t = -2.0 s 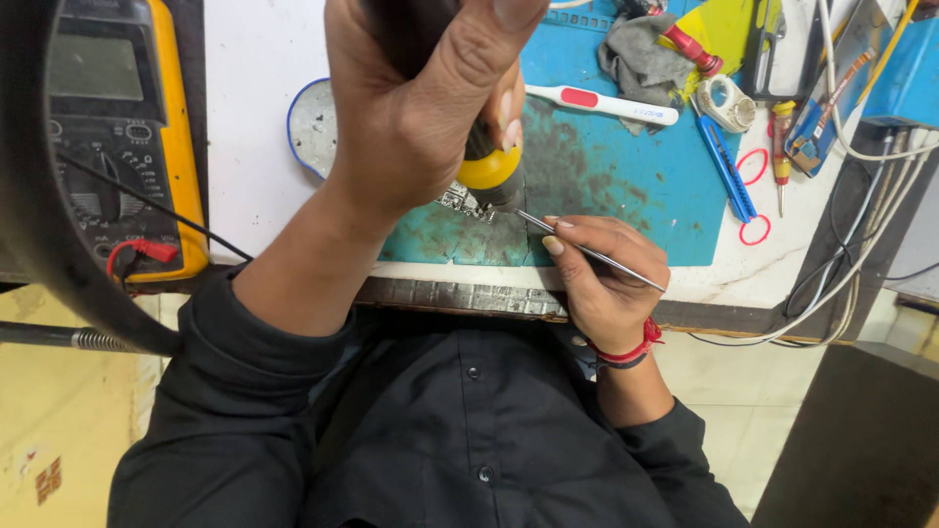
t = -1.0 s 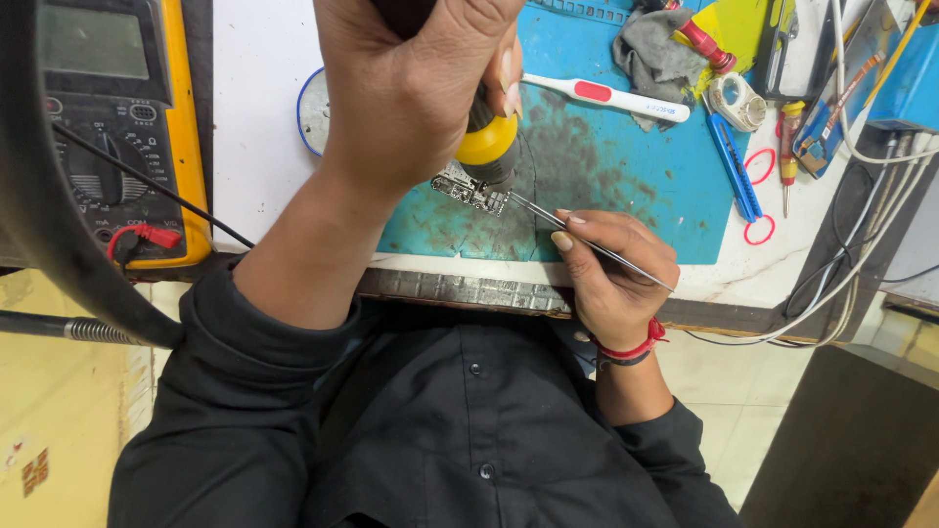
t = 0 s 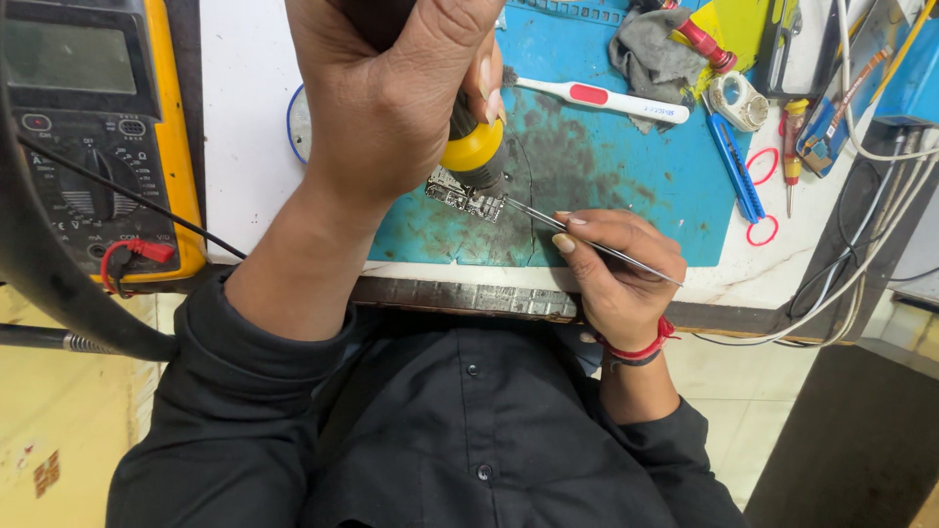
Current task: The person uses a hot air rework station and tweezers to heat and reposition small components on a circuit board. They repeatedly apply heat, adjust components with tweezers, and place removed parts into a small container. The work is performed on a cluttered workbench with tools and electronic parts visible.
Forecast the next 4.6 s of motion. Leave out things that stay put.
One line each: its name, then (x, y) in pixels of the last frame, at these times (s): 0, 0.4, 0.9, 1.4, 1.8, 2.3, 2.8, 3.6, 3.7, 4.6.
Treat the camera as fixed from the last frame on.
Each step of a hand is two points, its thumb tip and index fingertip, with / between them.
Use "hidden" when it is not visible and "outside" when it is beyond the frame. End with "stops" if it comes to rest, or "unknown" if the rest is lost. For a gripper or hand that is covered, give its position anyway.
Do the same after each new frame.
left hand: outside/(490, 47) outside/(489, 51) outside/(499, 51) outside/(506, 51) outside/(506, 48) outside/(509, 48) outside/(505, 54) stops

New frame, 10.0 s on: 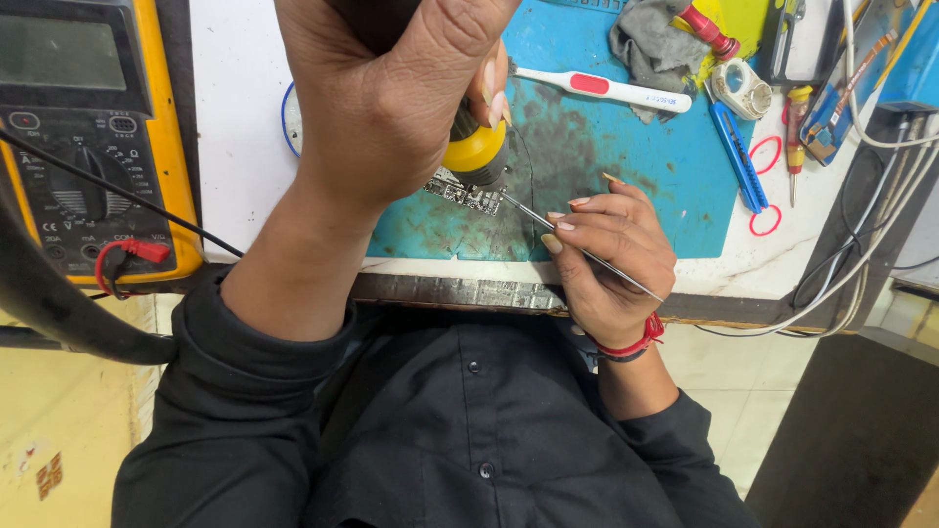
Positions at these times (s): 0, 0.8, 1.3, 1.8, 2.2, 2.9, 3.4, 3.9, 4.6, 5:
left hand: outside/(500, 49) (542, 17)/(557, 32) outside/(520, 60) outside/(507, 51) outside/(504, 58) outside/(500, 57) outside/(499, 50) outside/(496, 58) outside/(496, 58) outside/(496, 52)

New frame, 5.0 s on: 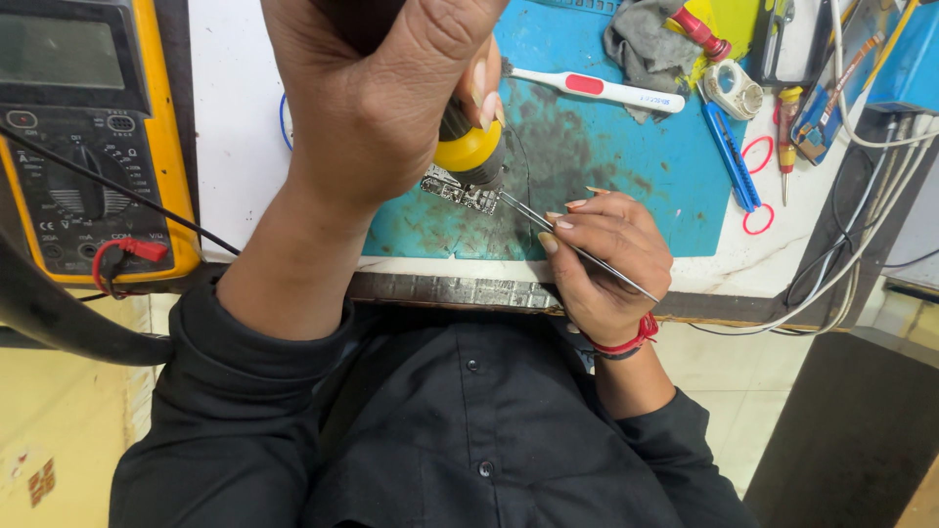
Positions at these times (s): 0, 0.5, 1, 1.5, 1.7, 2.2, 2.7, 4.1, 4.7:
black and yellow hot air gun: (453, 120) (157, 306) outside hidden hidden hidden hidden hidden hidden
metal tweezers: (578, 248) (590, 235) (586, 229) (596, 222) (599, 221) (586, 230) (573, 231) stops
left hand: outside/(491, 52) outside/(116, 354) outside (336, 232)/(304, 192) (447, 197)/(453, 118) (477, 229)/(432, 200) (496, 250)/(448, 224) stops
right hand: (547, 232)/(560, 226) (558, 221)/(575, 209) (554, 215)/(571, 205) (566, 212)/(592, 194) (567, 208)/(594, 190) (553, 217)/(567, 206) (541, 220)/(553, 206) stops

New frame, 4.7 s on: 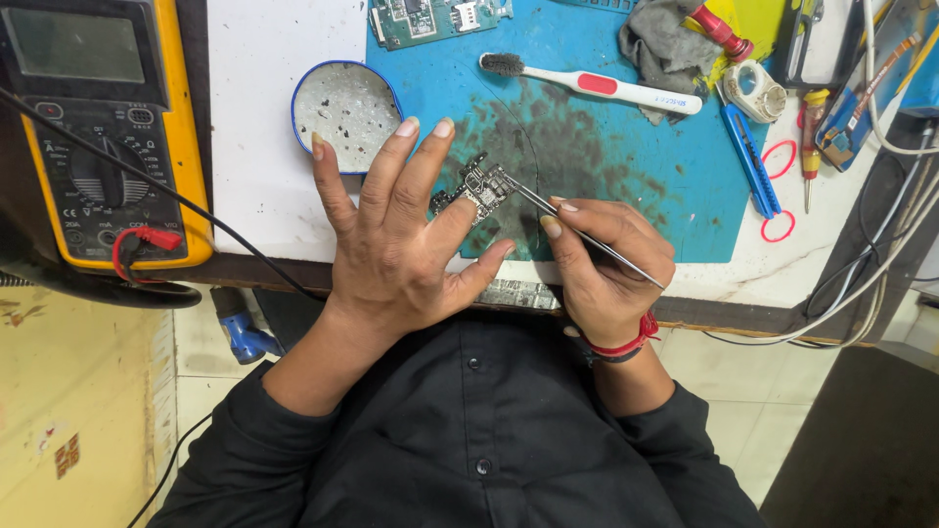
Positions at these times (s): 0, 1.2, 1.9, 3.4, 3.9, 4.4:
metal tweezers: (581, 232) (581, 233) (581, 233) (582, 230) (590, 225) (583, 264)
round blue-rimmed container: (348, 117) (348, 117) (348, 117) (348, 117) (348, 117) (432, 211)
left hand: (504, 242)/(460, 218) (504, 241)/(460, 217) (504, 242)/(463, 214) (504, 242)/(463, 216) (396, 165)/(282, 99) (473, 239)/(382, 159)
right hand: (549, 220)/(563, 207) (547, 221)/(561, 208) (548, 221)/(561, 209) (551, 217)/(564, 204) (561, 217)/(582, 199) (559, 253)/(582, 241)

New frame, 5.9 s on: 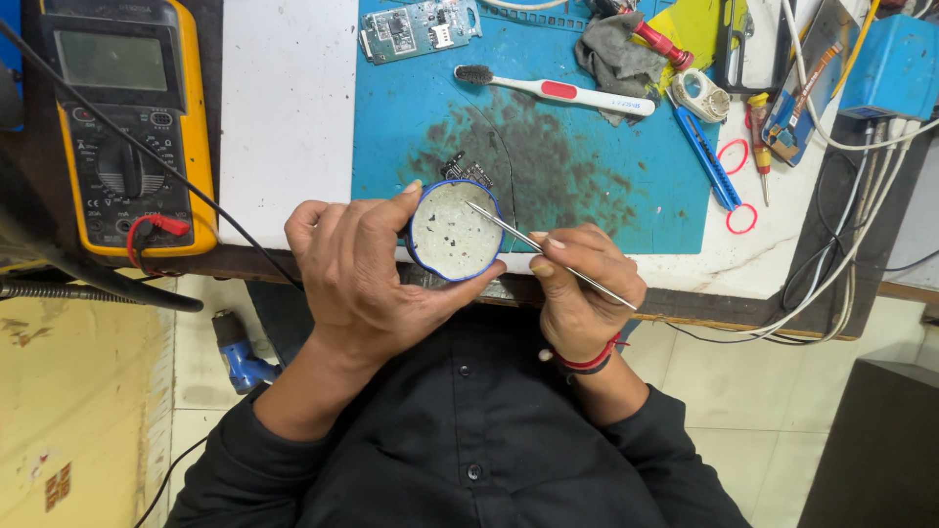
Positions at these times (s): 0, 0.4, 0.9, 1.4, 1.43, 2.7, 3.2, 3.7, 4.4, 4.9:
metal tweezers: (553, 255) (570, 223) (558, 227) (555, 226) (554, 226) (557, 223) (558, 224) (563, 230) (569, 218) (568, 216)
small black circuit board: (467, 172) (467, 172) (453, 189) stops
round blue-rimmed container: (455, 232) (343, 138) stops
left hand: (498, 267)/(412, 199) (392, 178)/(290, 106) (461, 234)/(433, 210) (459, 237)/(437, 221) (458, 237)/(436, 221) (460, 235)/(435, 223) (459, 236)/(436, 222) (461, 230)/(435, 221) outside/(73, 195) outside
right hand: (530, 259)/(547, 243) (550, 221)/(562, 202) (527, 220)/(541, 204) (528, 223)/(542, 207) (528, 222)/(542, 206) (532, 219)/(544, 203) (535, 222)/(548, 206) (540, 221)/(554, 208) (551, 214)/(569, 198) (550, 210)/(565, 196)

